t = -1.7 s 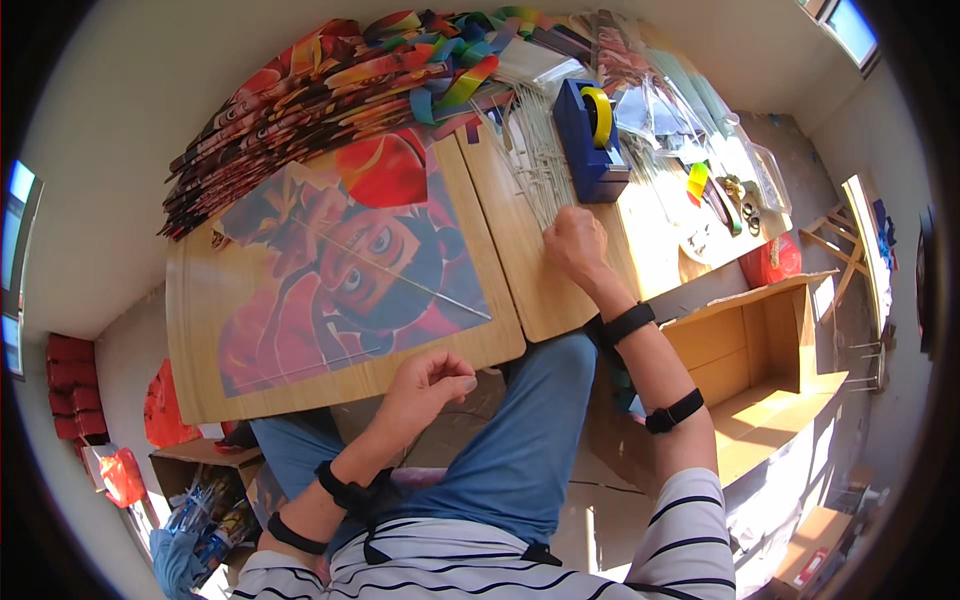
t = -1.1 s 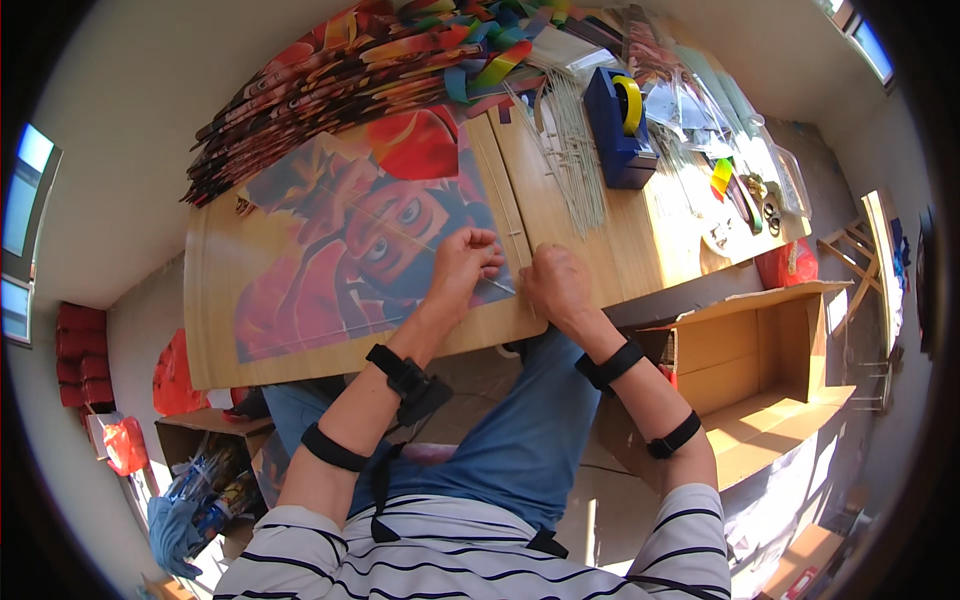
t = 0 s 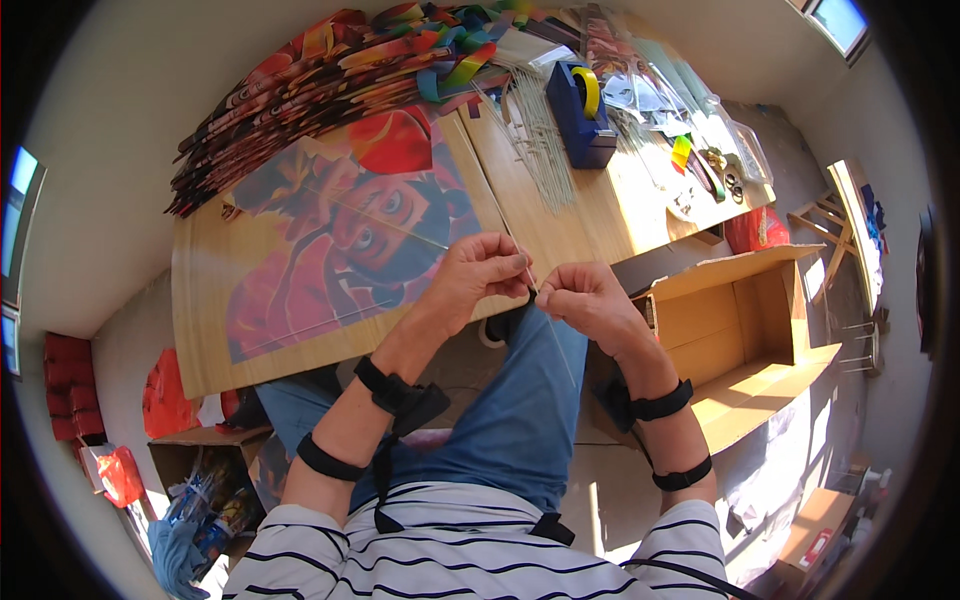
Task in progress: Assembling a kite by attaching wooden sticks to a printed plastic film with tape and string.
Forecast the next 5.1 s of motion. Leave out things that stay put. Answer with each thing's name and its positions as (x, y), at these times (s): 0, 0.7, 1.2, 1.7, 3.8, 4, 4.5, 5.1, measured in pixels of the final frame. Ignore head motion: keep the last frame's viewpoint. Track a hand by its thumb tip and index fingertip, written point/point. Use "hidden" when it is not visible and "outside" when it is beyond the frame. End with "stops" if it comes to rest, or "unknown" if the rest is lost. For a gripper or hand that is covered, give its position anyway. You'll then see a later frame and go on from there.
thin wooden stick: (533, 288) (514, 301) (520, 296) (531, 281) (606, 174) (599, 170) (618, 250) (627, 254)
long strip of clear tape: hidden hidden hidden hidden (654, 255) (655, 253) (652, 262) (657, 274)
left hand: (521, 254)/(523, 261) (501, 268)/(501, 276) (508, 271)/(509, 281) (526, 253)/(526, 261) (597, 156)/(597, 155) (589, 148)/(589, 148) (609, 224)/(610, 227) (614, 225)/(619, 230)
right hand: (540, 298)/(545, 304) (621, 377)/(655, 350) (663, 417)/(667, 417) (672, 337)/(687, 326) (679, 328)/(679, 332) (686, 340)/(686, 344) (680, 382)/(681, 382) (675, 384)/(675, 379)

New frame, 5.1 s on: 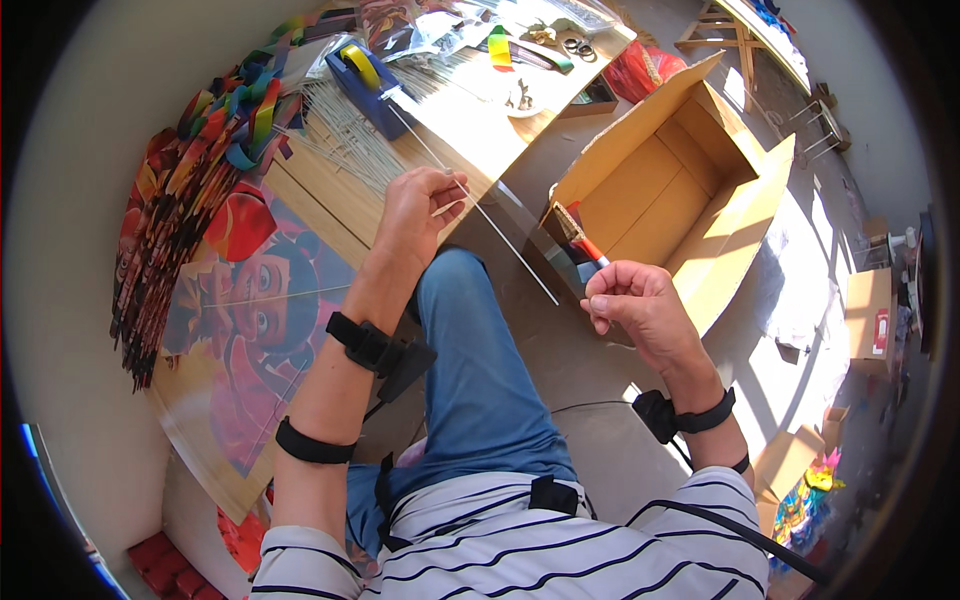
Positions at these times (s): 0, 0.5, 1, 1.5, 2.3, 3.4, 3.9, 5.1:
thin wooden stick: (470, 196) (482, 200) (421, 191) (364, 196) (385, 210) hidden hidden hidden
long strip of clear tape: (506, 199) (494, 197) (490, 183) (490, 186) (491, 193) (485, 208) (485, 209) (268, 440)
left hand: (444, 175)/(451, 176) (467, 187)/(471, 189) (407, 177)/(411, 179) (346, 182)/(342, 185) (371, 76)/(360, 56) (395, 110)/(395, 112) (402, 110)/(394, 103) (198, 498)/(195, 497)
right hand: (594, 301)/(592, 294) (596, 311)/(595, 304) (599, 306)/(595, 299) (601, 318)/(596, 310) (599, 320)/(598, 309) (564, 312)/(562, 304) (573, 320)/(572, 313) (394, 337)/(384, 334)

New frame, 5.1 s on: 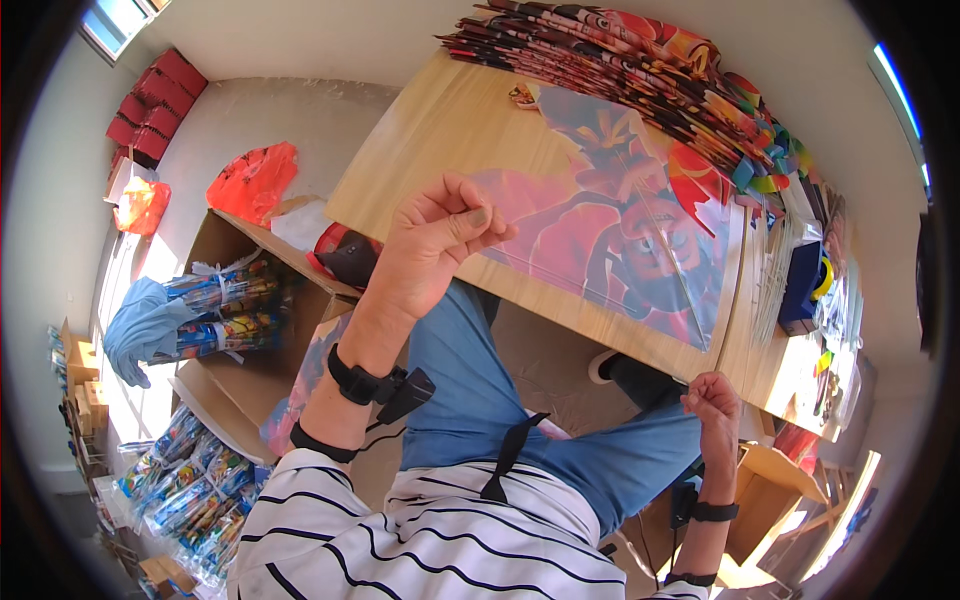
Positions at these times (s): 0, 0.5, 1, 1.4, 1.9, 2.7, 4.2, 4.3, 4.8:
long strip of clear tape: (600, 315) (562, 302) (556, 292) (549, 277) stops
left hand: (487, 213)/(480, 204) (428, 221)/(422, 211) (418, 220)/(416, 204) (420, 220)/(413, 207) (423, 218)/(418, 206) (429, 225)/(425, 213) (428, 225)/(426, 212) (427, 225)/(425, 211) (425, 227)/(418, 216)
right hand: (692, 398)/(695, 390) (685, 357)/(687, 354) (673, 337)/(675, 332) (664, 325)/(666, 326) (666, 322)/(669, 321) (666, 324)/(667, 323) (663, 320)/(665, 321) (663, 322)/(665, 322) (654, 321)/(654, 322)

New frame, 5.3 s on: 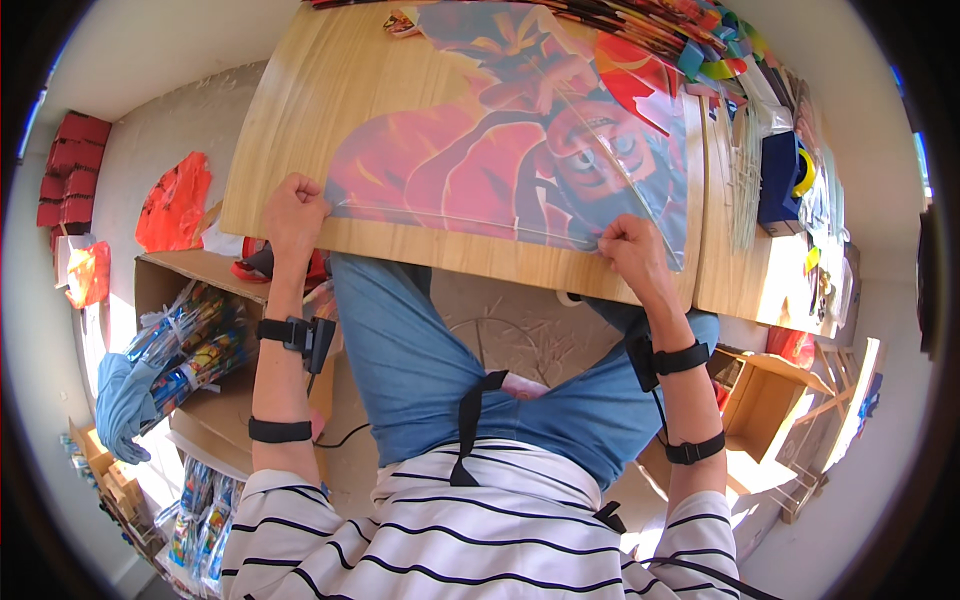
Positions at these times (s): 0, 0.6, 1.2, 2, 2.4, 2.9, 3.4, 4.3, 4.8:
long strip of clear tape: (468, 223) (466, 222) (465, 221) (464, 219) (470, 221) (461, 219) (481, 224) stops
left hand: (324, 202)/(315, 195) (320, 203)/(313, 195) (322, 202)/(313, 195) (319, 202)/(312, 195) (327, 204)/(318, 195) (316, 206)/(317, 199) (340, 197)/(333, 187) (381, 267)/(360, 204) (403, 270)/(392, 210)
right hand: (604, 244)/(606, 244) (600, 242)/(604, 242) (599, 240)/(606, 239) (600, 235)/(605, 235) (610, 235)/(621, 229) (593, 248)/(599, 219) (415, 290)/(413, 217) unknown

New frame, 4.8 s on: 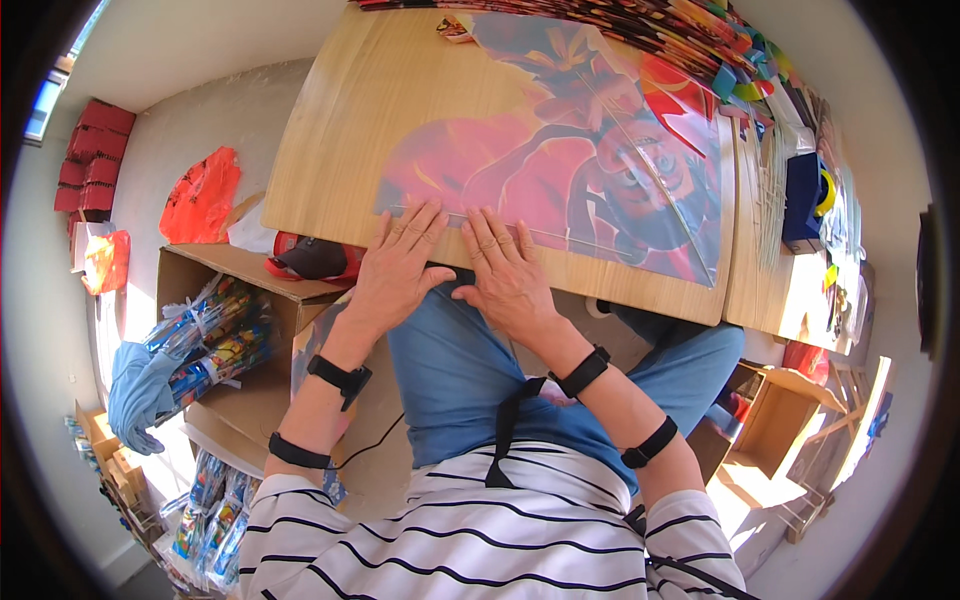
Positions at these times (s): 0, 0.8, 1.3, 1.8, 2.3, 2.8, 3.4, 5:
left hand: (452, 276)/(444, 216) (527, 274)/(545, 234) (530, 278)/(548, 234) (545, 242)/(547, 235) (451, 215)/(452, 209) (472, 223)/(468, 217) (538, 237)/(534, 231) (518, 231)/(516, 226)
right hand: (458, 298)/(471, 226) (541, 299)/(569, 234) (582, 307)/(614, 246) (572, 243)/(572, 236) (589, 244)/(588, 239) (612, 234)/(614, 232) (602, 240)/(598, 241) (597, 247)/(596, 243)

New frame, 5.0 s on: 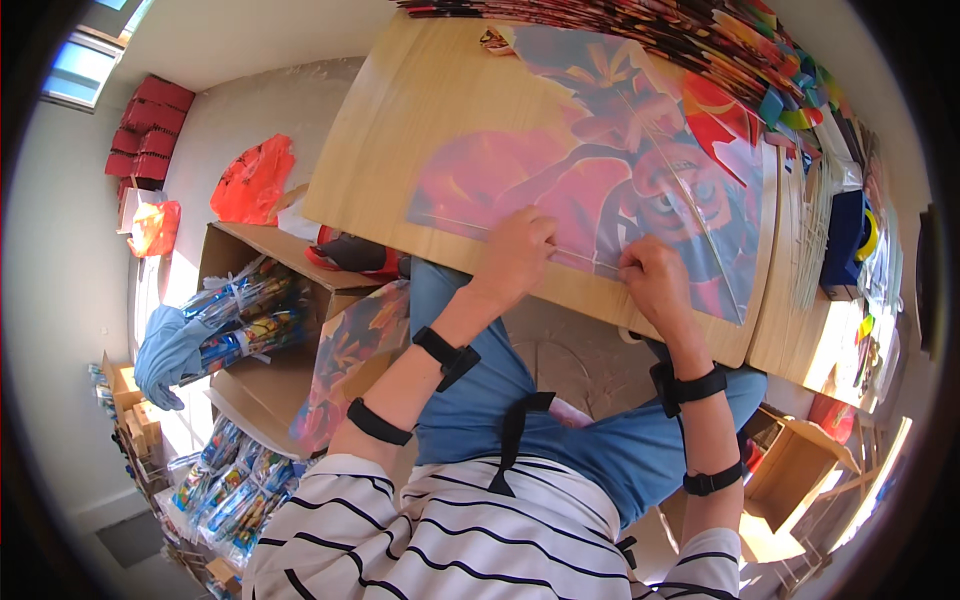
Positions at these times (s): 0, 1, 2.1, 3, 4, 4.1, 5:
short piece of clear tape: hidden hidden hidden (826, 291) (835, 286) (794, 279) (605, 266)
left hand: (549, 245)/(547, 240) (426, 211)/(419, 207) (542, 291)/(540, 285) (537, 299)/(537, 291) (548, 311)/(547, 298) (553, 320)/(554, 305) (576, 346)/(583, 327)
right hand: (629, 270)/(628, 266) (705, 283)/(705, 282) (854, 274)/(851, 275) (833, 298)/(830, 301) (829, 290)/(826, 294) (794, 276)/(792, 281) (626, 261)/(626, 263)

